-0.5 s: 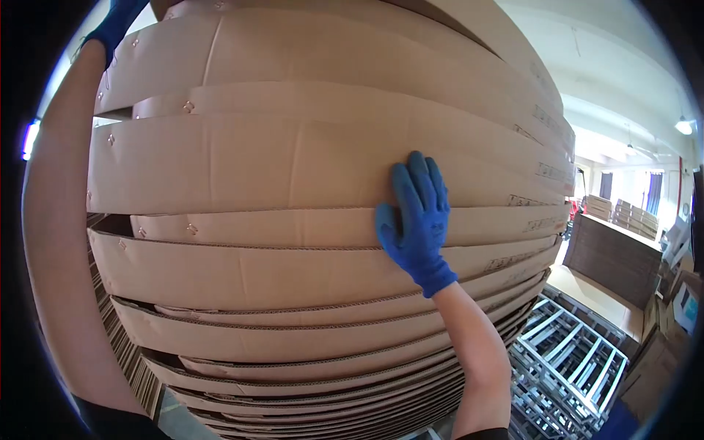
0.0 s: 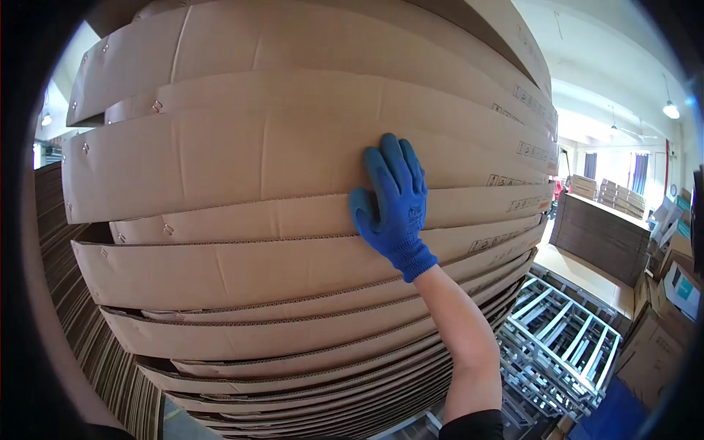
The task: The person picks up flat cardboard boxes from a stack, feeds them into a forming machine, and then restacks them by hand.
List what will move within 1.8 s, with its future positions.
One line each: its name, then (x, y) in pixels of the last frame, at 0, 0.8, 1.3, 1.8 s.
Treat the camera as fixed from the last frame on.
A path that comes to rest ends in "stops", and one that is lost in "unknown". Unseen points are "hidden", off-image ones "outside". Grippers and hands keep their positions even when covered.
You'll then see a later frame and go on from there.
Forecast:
large brown cardboard box: (493, 24) (395, 27) (265, 17) outside

